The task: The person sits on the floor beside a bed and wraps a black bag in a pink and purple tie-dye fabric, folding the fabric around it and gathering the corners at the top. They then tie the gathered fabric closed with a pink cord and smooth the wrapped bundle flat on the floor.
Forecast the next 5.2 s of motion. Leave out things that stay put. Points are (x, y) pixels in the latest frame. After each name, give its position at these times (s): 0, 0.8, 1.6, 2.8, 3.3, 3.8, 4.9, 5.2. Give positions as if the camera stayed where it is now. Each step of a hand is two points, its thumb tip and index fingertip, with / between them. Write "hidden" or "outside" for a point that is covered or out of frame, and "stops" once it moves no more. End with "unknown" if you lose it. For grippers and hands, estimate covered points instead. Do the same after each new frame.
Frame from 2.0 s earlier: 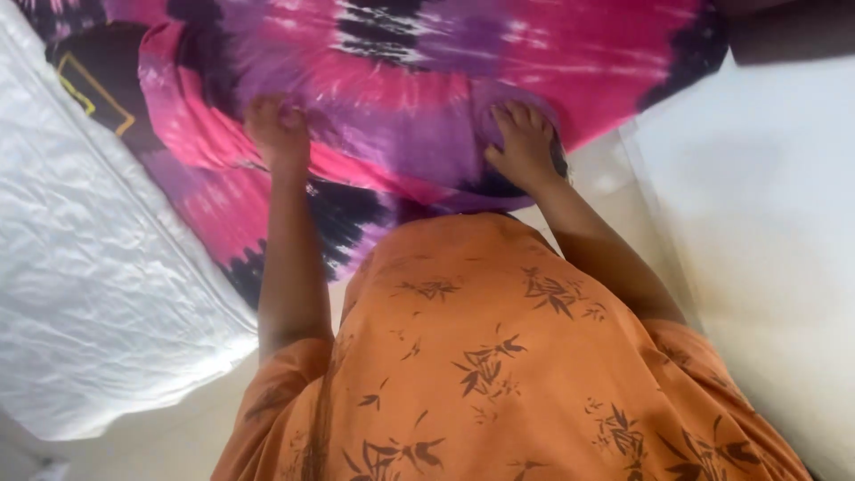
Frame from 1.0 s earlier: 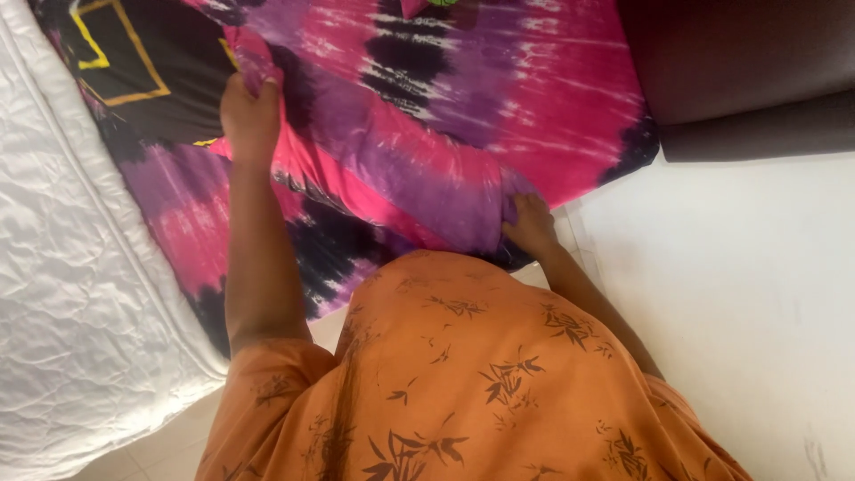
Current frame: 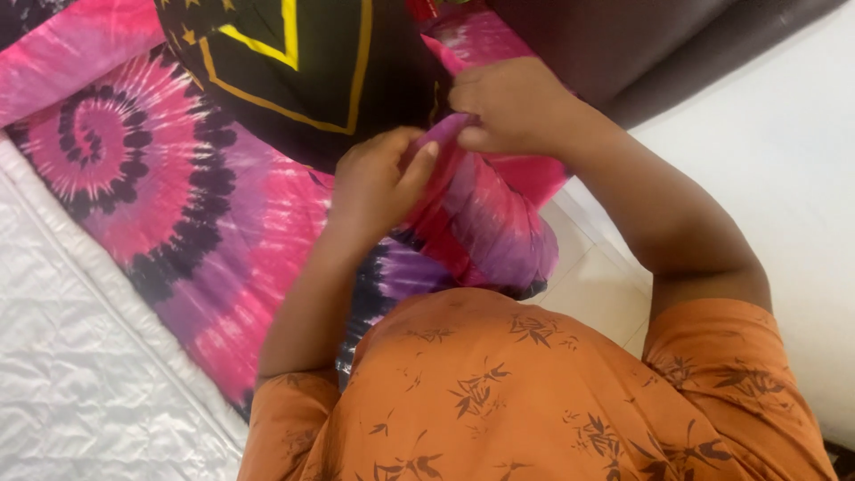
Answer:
pink and purple tie-dye cover: (481, 214) (559, 216) (522, 243) (463, 242) (430, 243) (531, 168) (528, 214) (546, 207)
black bolster with yellow stars: (301, 67) (538, 68) (552, 139) (528, 230) (502, 253) (508, 239) (515, 224) (544, 204)
left hand: (433, 145)/(425, 132) (507, 176)/(481, 178) (469, 156)/(452, 165) (485, 175)/(463, 195) (474, 204)/(469, 197) (520, 163)/(502, 172) (447, 217)/(443, 215) (475, 194)/(472, 177)
right hand: (465, 136)/(473, 115) (639, 157)/(660, 153) (583, 240)/(594, 243) (555, 180)/(533, 186) (531, 224)/(511, 224) (532, 188)/(547, 176) (591, 197)/(594, 191) (635, 174)/(647, 165)

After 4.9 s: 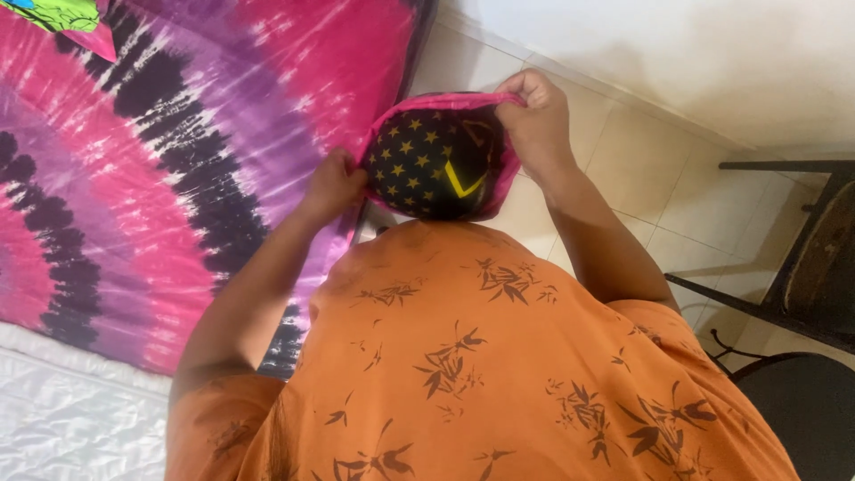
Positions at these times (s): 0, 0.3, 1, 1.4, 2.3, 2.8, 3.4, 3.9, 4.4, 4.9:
pink and purple tie-dye cover: (441, 147) (453, 134) (450, 137) (417, 150) (404, 149) (386, 154) (389, 162) (396, 164) (406, 182) (432, 184)
black bolster with yellow stars: (430, 163) (451, 132) (441, 103) (421, 77) (418, 90) (380, 71) (366, 73) (378, 74) (383, 95) hidden
pink drawstring cord: hidden hidden hidden hidden hidden hidden (403, 123) (407, 109) (417, 124) (462, 93)
left hand: (361, 177)/(356, 175) (375, 144)/(367, 125) (353, 126)/(365, 155) (286, 81)/(276, 122) (306, 92)/(303, 122) (339, 129)/(334, 90) (372, 153)/(373, 139) (377, 157)/(385, 142) (411, 156)/(416, 152) (447, 155)/(454, 166)
right hand: (498, 106)/(497, 100) (536, 64)/(543, 50) (551, 46)/(567, 28) (564, 4)/outside (447, 177)/(448, 162) (422, 167)/(422, 152) (418, 144)/(409, 116) (425, 111)/(422, 119) (459, 101)/(457, 130) (540, 31)/(532, 96)

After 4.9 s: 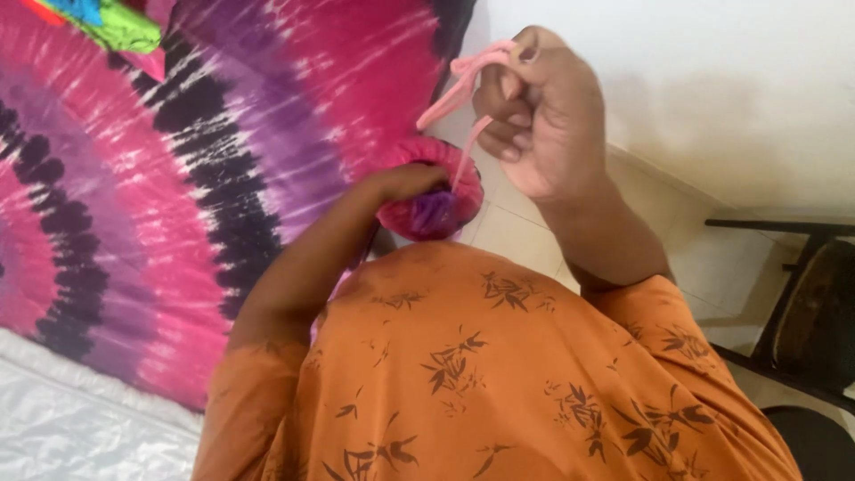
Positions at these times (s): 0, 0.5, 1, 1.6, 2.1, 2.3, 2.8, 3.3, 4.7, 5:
pink and purple tie-dye cover: (430, 198) (446, 175) (455, 185) (419, 198) (384, 191) (371, 201) (353, 218) (344, 215) (348, 213) (352, 212)
pink drawstring cord: (468, 100) (536, 75) (571, 52) (425, 17) (286, 50) (263, 78) (281, 174) (287, 177) (302, 155) (316, 158)
left hand: (446, 171)/(452, 182) (466, 171)/(467, 166) (450, 184)/(457, 180) (378, 179)/(393, 182) (348, 172)/(363, 170) (320, 176)/(335, 173) (291, 177)/(301, 166) (276, 178)/(293, 173) (323, 162)/(320, 167) (324, 166)/(313, 158)
right hand: (536, 49)/(530, 104) (651, 24)/(623, 87) outside outside outside (267, 62)/(262, 59) (314, 187)/(312, 180) (312, 170)/(314, 169) (306, 146)/(304, 148) (318, 143)/(317, 142)

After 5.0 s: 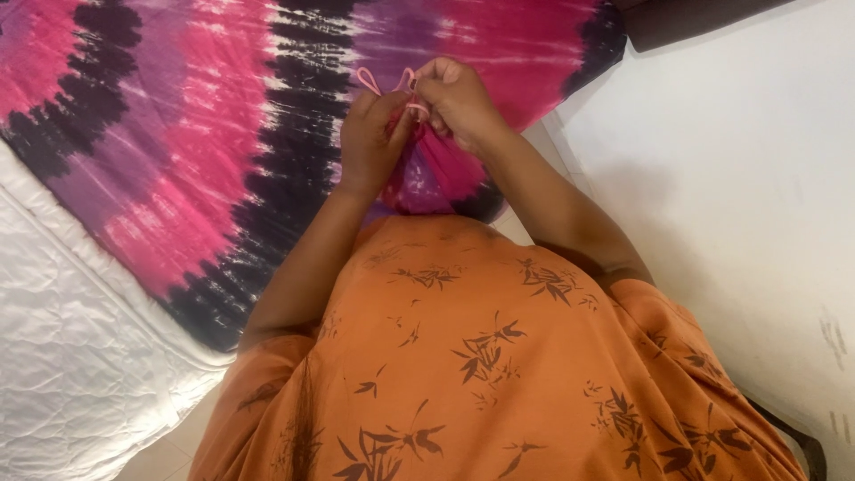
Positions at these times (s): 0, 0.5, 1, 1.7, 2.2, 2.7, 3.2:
pink and purple tie-dye cover: (434, 171) (431, 167) (429, 163) (439, 153) stops
pink drawstring cord: (406, 99) (388, 104) (401, 106) (405, 120) (381, 117) (366, 122) (376, 119)
left hand: (412, 111)/(404, 97) (391, 103)/(388, 115) (386, 100)/(385, 109) (344, 118)/(342, 110) (243, 123)/(236, 108) (101, 119)/(96, 114) (76, 115)/(96, 101)
right hand: (416, 85)/(416, 85) (407, 113)/(407, 107) (415, 98)/(417, 102) (461, 113)/(469, 118) (457, 95)/(481, 106) (478, 69)/(495, 89) (497, 55)/(497, 57)

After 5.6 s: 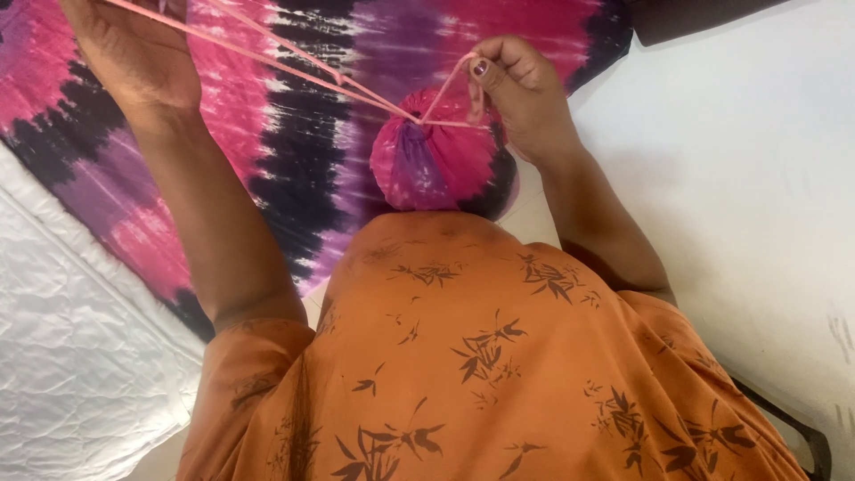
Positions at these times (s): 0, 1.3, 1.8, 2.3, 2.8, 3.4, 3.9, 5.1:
pink and purple tie-dye cover: (441, 152) (441, 152) (441, 152) (433, 173) (430, 174) (439, 162) stops
pink drawstring cord: (394, 110) (397, 118) (406, 83) (364, 110) (393, 77) (406, 103) (410, 106) (402, 111)
left hand: outside (126, 11)/(176, 7) (386, 4)/(413, 75) outside outside (413, 123)/(403, 91) (421, 120)/(404, 115) (384, 111)/(391, 121)
right hand: (477, 63)/(465, 68) (522, 89)/(509, 73) (447, 18)/(433, 18) (401, 112)/(396, 116) (397, 104)/(394, 122) (406, 92)/(402, 104) (419, 90)/(419, 96) (400, 129)/(413, 124)

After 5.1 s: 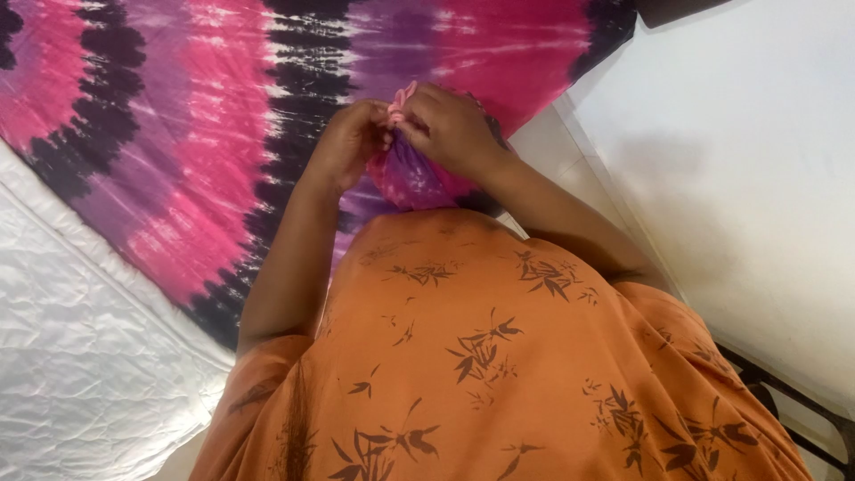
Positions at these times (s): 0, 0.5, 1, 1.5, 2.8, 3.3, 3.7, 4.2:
pink drawstring cord: (399, 107) (398, 113) (401, 119) (401, 120) (402, 121) (405, 128) (400, 120) (398, 115)
left hand: (381, 108)/(389, 118) (371, 120)/(376, 114) (377, 120)/(370, 120) (377, 124)/(369, 126) (366, 117)/(359, 121) (352, 118)/(347, 120) (345, 136)/(341, 134) (404, 188)/(377, 166)
right hand: (398, 126)/(410, 120) (407, 125)/(418, 125) (416, 141)/(422, 139) (417, 142)/(421, 143) (434, 134)/(452, 147) (450, 141)/(462, 155) (501, 133)/(499, 124) (493, 202)/(518, 178)

